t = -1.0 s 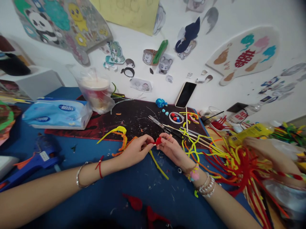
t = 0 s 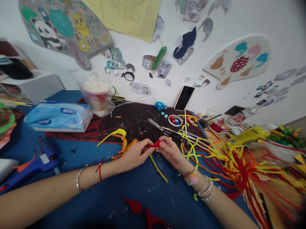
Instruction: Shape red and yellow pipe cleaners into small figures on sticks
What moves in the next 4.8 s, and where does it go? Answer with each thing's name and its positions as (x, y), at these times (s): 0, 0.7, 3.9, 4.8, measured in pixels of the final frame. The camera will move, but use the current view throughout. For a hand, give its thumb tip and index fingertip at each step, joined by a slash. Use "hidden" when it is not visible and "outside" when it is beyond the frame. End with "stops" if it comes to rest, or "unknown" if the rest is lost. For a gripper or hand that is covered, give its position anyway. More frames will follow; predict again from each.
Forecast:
left hand: (153, 148)/(153, 150) (153, 150)/(154, 156) (154, 150)/(152, 157) (155, 151)/(156, 155)
right hand: (161, 145)/(160, 140) (162, 146)/(160, 141) (155, 189)/(154, 184) (159, 147)/(156, 146)

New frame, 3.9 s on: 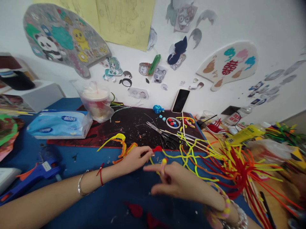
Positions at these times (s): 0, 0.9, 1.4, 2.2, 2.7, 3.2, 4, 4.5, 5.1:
red pipe cleaner petal: (157, 149) (157, 148) (156, 148) (158, 150) (165, 187) (164, 205) (158, 222) (164, 169) (165, 157)
red pipe cleaner petal: (136, 210) (136, 210) (136, 210) (136, 210) (137, 201) (139, 192) outside (144, 163) (140, 173)
thin wooden stick: hidden hidden hidden hidden (147, 203) (145, 189) outside (147, 201) (146, 165)
left hand: (153, 152)/(152, 159) (153, 154)/(155, 158) (153, 152)/(155, 153) (153, 151)/(155, 152) (144, 228)/(149, 214) (140, 201)/(141, 196) outside (148, 165)/(153, 165) (147, 162)/(152, 161)
right hand: (154, 190)/(153, 186) (157, 150)/(155, 148) (157, 150)/(155, 149) (162, 148)/(160, 149) (169, 198)/(168, 194) (172, 220)/(171, 216) (160, 225)/(164, 218) (162, 179)/(160, 172) (160, 163)/(158, 159)

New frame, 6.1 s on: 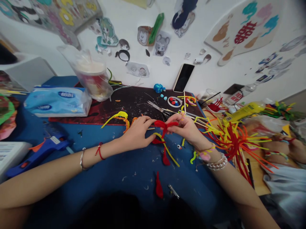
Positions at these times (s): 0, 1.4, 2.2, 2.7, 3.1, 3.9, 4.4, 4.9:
red pipe cleaner petal: (172, 124) (170, 129) (172, 123) (171, 124) (170, 128) (167, 128) (165, 127) (164, 130)
red pipe cleaner petal: (160, 123) (159, 125) (160, 121) (163, 121) (160, 123) (157, 129) stops
left hand: (156, 135)/(158, 126) (164, 135)/(163, 141) (164, 131)/(160, 130) (158, 122)/(163, 126) (164, 131)/(162, 119) (162, 133)/(159, 132) (161, 133)/(161, 130) (160, 132)/(161, 131)
right hand: (167, 129)/(167, 125) (165, 131)/(167, 131) (167, 128)/(166, 126) (167, 129)/(165, 127) (166, 133)/(165, 131) (163, 133)/(165, 130) (161, 132)/(163, 131) (161, 134)/(167, 134)

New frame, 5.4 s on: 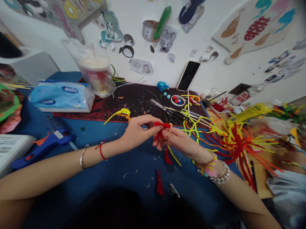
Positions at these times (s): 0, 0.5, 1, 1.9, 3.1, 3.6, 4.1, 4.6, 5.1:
red pipe cleaner petal: (166, 126) (169, 124) (169, 127) (168, 125) hidden hidden (165, 125) (168, 142) (166, 133)
red pipe cleaner petal: (158, 124) (159, 124) (159, 129) (158, 129) (161, 134) (159, 129) (156, 123) (162, 137) (158, 131)
left hand: (162, 127)/(163, 126) (163, 127)/(167, 124) (160, 130)/(166, 128) (160, 131)/(163, 127) (162, 135)/(161, 129) (160, 131)/(158, 134) (160, 125)/(158, 133) (163, 138)/(162, 144) (156, 132)/(156, 136)
right hand: (163, 131)/(157, 139) (163, 129)/(156, 137) (166, 131)/(165, 141) (164, 130)/(164, 140) (164, 136)/(169, 139) (164, 133)/(171, 139) (164, 130)/(164, 137) (165, 140)/(165, 141) (164, 131)/(162, 133)

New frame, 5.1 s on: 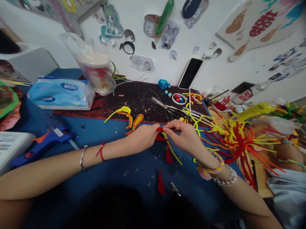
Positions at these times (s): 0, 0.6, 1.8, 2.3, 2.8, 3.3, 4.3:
red pipe cleaner petal: (167, 131) (165, 121) hidden hidden hidden (160, 135) (168, 121)
red pipe cleaner petal: (159, 129) (157, 119) (158, 125) (160, 124) (156, 125) (163, 124) (164, 127)
left hand: (157, 131)/(157, 135) (162, 120)/(158, 128) (159, 126)/(157, 132) (161, 126)/(160, 131) (162, 124)/(155, 131) (166, 123)/(162, 129) (164, 122)/(165, 124)
right hand: (165, 130)/(163, 132) (165, 128)/(165, 127) (165, 128)/(164, 128) (166, 129)/(167, 128) (166, 133)/(160, 131) (163, 132)/(160, 138) (169, 130)/(163, 137)

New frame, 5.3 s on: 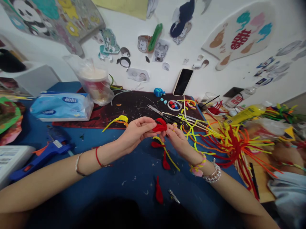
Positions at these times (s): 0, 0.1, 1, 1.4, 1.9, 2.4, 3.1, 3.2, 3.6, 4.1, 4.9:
red pipe cleaner petal: (161, 122) (161, 122) (159, 122) (157, 125) (162, 123) (164, 126) (164, 130) (163, 129) (162, 133) (160, 138) (158, 142)
red pipe cleaner petal: (158, 128) (157, 128) (151, 120) (151, 120) (157, 121) (158, 123) (163, 123) (163, 122) (164, 125) (166, 128) (156, 137)
red pipe cleaner petal: (156, 144) (156, 144) (156, 144) (159, 141) (169, 129) (171, 133) (169, 138) (170, 138) (169, 141) (169, 145) hidden
left hand: (156, 124)/(154, 123) (152, 120)/(152, 120) (157, 127)/(156, 129) (157, 125)/(155, 128) (158, 128)/(161, 132) (161, 131)/(158, 132) (163, 136)/(162, 133) (163, 136)/(162, 133) (157, 138)/(158, 135) (160, 136)/(159, 138) (157, 144)/(158, 146)
right hand: (166, 129)/(163, 138) (165, 130)/(162, 138) (159, 141)/(156, 138) (160, 143)/(160, 143) (166, 131)/(166, 128) (170, 131)/(168, 133) (165, 138)/(165, 138) (165, 138)/(164, 137) (164, 141)/(164, 139) (164, 144)/(164, 146) (161, 149)/(161, 151)

